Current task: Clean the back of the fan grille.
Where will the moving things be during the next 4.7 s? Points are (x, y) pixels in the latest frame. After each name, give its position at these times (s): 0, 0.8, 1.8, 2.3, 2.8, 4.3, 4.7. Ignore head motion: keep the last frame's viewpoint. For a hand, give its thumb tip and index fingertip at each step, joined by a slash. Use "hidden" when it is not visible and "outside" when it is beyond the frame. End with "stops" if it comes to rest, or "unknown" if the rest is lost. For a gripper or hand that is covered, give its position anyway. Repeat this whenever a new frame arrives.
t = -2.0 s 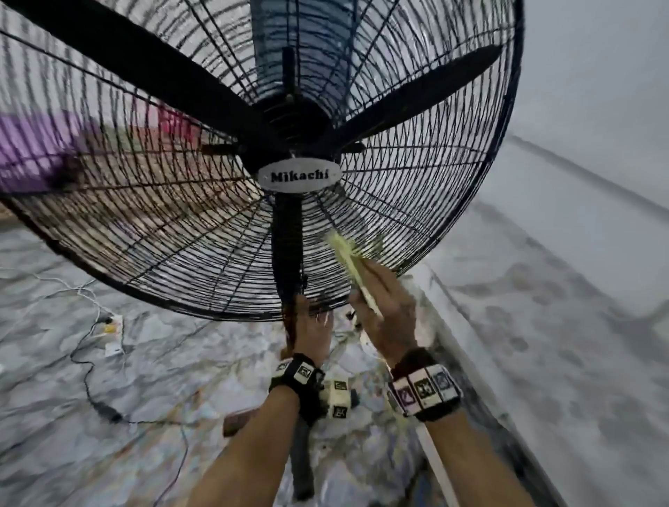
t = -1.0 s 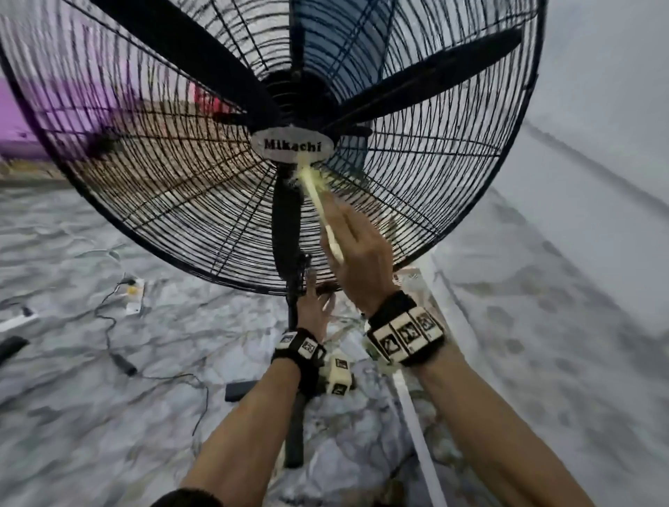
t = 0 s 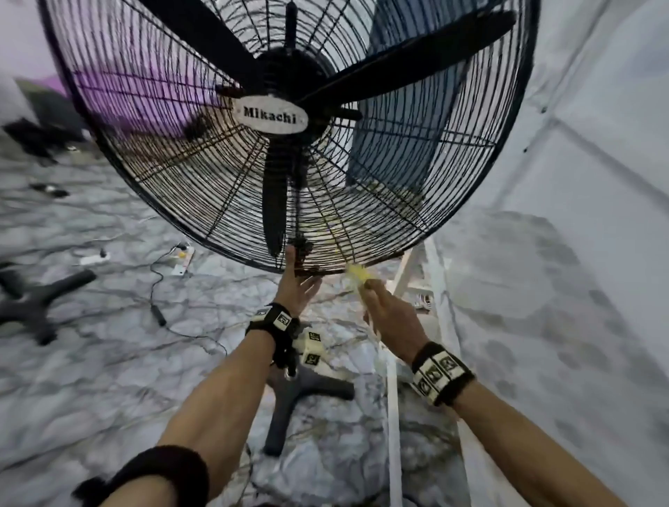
yellow scrub brush: (360, 277) (353, 291) (338, 253) (312, 209) (278, 153) (335, 199) (328, 213)
black Mikachi pedestal fan: (274, 109) (269, 111) (278, 110) (279, 110) (284, 106) (288, 109) (293, 109)
left hand: (294, 251)/(307, 257) (292, 246)/(304, 260) (292, 245)/(311, 257) (323, 272)/(301, 258) (329, 269)/(304, 253) (302, 236)/(310, 254) (307, 236)/(315, 247)
right hand: (368, 312)/(363, 289) (367, 299)/(367, 299) (357, 266)/(351, 264) unknown

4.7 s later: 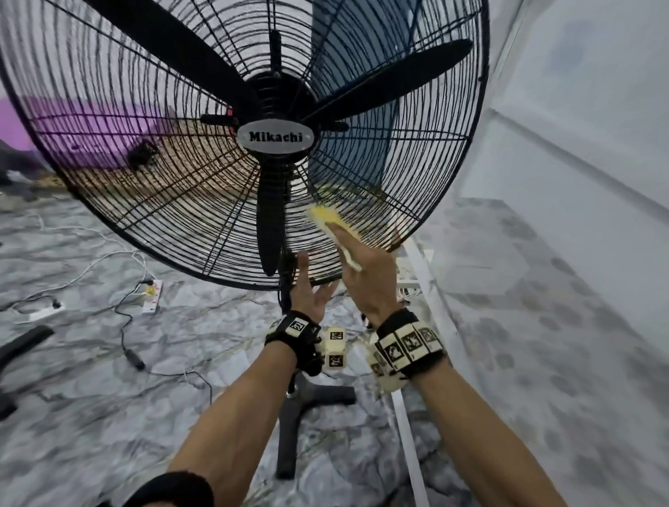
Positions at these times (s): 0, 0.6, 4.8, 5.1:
yellow scrub brush: (331, 225) (350, 229) (432, 227) (435, 212)
right hand: (344, 245)/(337, 217) (361, 254)/(355, 222) (447, 231)/(452, 223) (434, 216)/(458, 205)

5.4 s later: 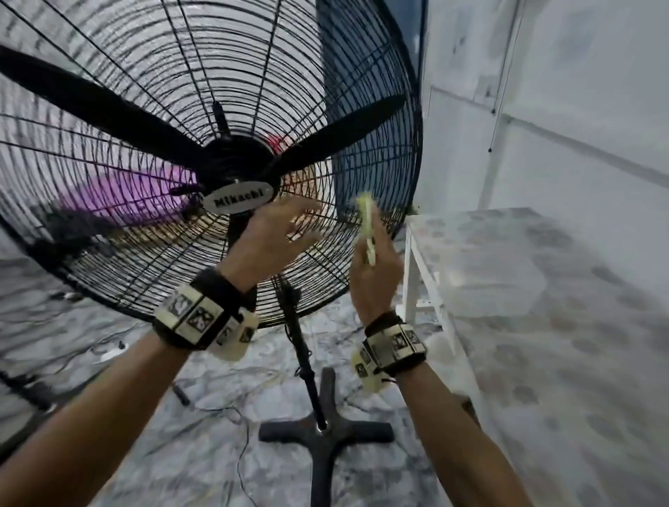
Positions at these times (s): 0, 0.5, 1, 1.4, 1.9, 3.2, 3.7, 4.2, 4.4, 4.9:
yellow scrub brush: (366, 220) (323, 196) (284, 198) (267, 213) (330, 215) (406, 242) (416, 239) (295, 190) (290, 212) (295, 197)
left hand: (321, 237)/(320, 206) (290, 147)/(327, 78) (273, 156)/(290, 70) (273, 159)/(289, 73) (272, 161)/(285, 76) (274, 161)/(292, 79) (275, 158)/(291, 76) (283, 160)/(295, 79) stops
right hand: (363, 230)/(376, 207) (333, 199)/(346, 172) (299, 198)/(315, 167) (280, 212)/(296, 223) (348, 218)/(343, 220) (426, 255)/(423, 254) (433, 254)/(428, 250) (295, 199)/(303, 209) (288, 217)/(295, 226) (294, 204)/(302, 217)

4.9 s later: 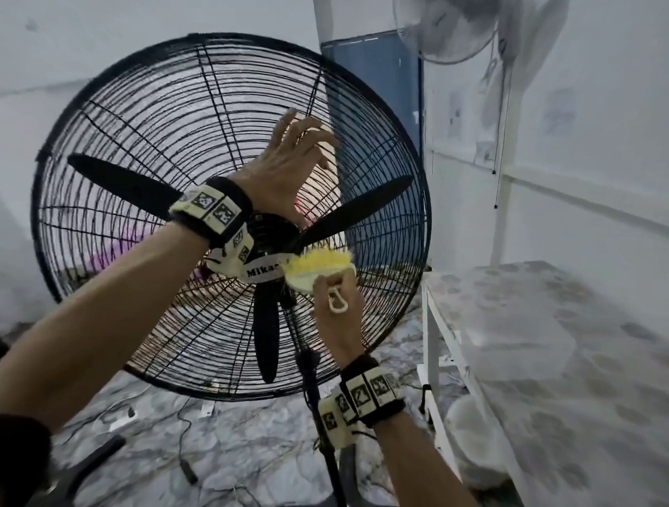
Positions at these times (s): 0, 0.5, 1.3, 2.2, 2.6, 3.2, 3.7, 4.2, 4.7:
yellow scrub brush: (319, 270) (331, 274) (353, 259) (369, 269) (374, 253) (377, 268) (390, 239) (382, 274) (405, 238)
black Mikachi pedestal fan: (268, 256) (270, 255) (277, 246) (284, 245) (288, 244) stops
left hand: (307, 237)/(315, 170) (310, 232)/(327, 168) (337, 234)/(332, 206) (354, 216)/(333, 205) stops
right hand: (319, 277)/(326, 288) (333, 274)/(340, 284) (350, 268)/(356, 274) (364, 270)/(374, 275) (378, 254)/(382, 262) (380, 265)/(386, 272) (393, 241)/(396, 250) (381, 270)/(389, 277) (407, 240)/(409, 248)

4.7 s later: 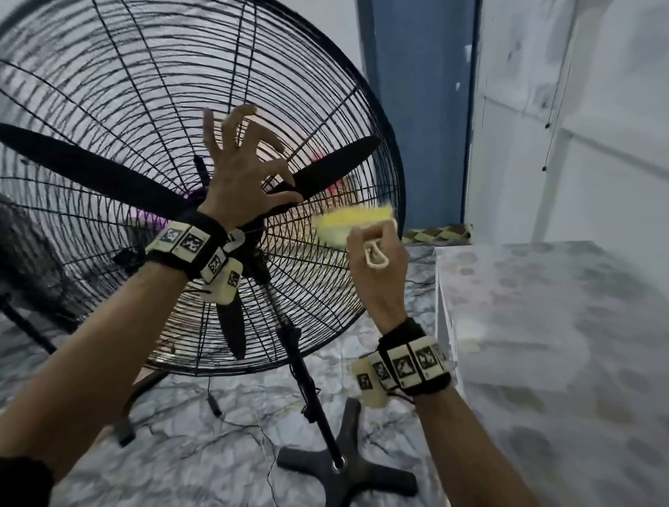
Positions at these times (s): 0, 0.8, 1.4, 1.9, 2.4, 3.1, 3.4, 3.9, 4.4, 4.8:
yellow scrub brush: (354, 226) (353, 222) (356, 258) (370, 214) (375, 242) (406, 216) (413, 244) (417, 213) (415, 232) (415, 188)
left hand: (305, 192)/(282, 178) (296, 195)/(276, 182) (301, 192)/(279, 180) (297, 193)/(273, 180) (292, 189)/(270, 178) (295, 187)/(273, 178) (296, 183)/(272, 177) (292, 183)/(270, 177) (297, 187)/(276, 183) (289, 185)/(267, 180)
right hand: (356, 229)/(360, 239) (359, 224)/(363, 233) (361, 255)/(367, 264) (379, 213)/(386, 228) (389, 246)/(396, 229) (433, 213)/(429, 196) (430, 236)/(429, 226) (432, 212)/(440, 191) (428, 222)/(432, 205) (438, 181)/(442, 175)

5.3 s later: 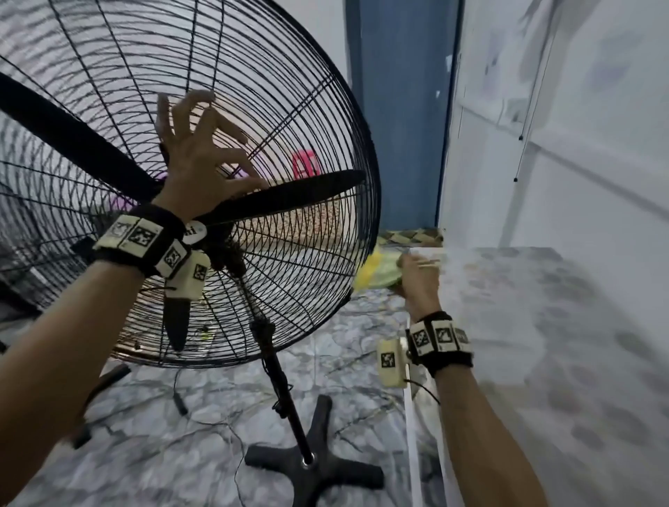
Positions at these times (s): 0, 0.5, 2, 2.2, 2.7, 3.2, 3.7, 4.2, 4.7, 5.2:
yellow scrub brush: (380, 270) (400, 188) (252, 234) (295, 218) (231, 231) (220, 208) (244, 220) (249, 204) (275, 211) (276, 181)
left hand: (268, 174)/(248, 169) (243, 197)/(251, 136) (241, 177)/(255, 143) (240, 180)/(255, 148) (217, 154)/(252, 131) (215, 149)/(250, 126) (238, 139)/(249, 125) (245, 134)/(248, 129) (257, 132)/(244, 126) (268, 139)/(246, 131)
right hand: (398, 259)/(398, 260) (437, 175)/(427, 174) (266, 230)/(274, 233) (310, 222)/(313, 224) (243, 229)/(235, 237) (236, 213)/(229, 217) (263, 212)/(259, 224) (264, 202)/(258, 210) (288, 196)/(282, 206) (286, 182)/(279, 192)

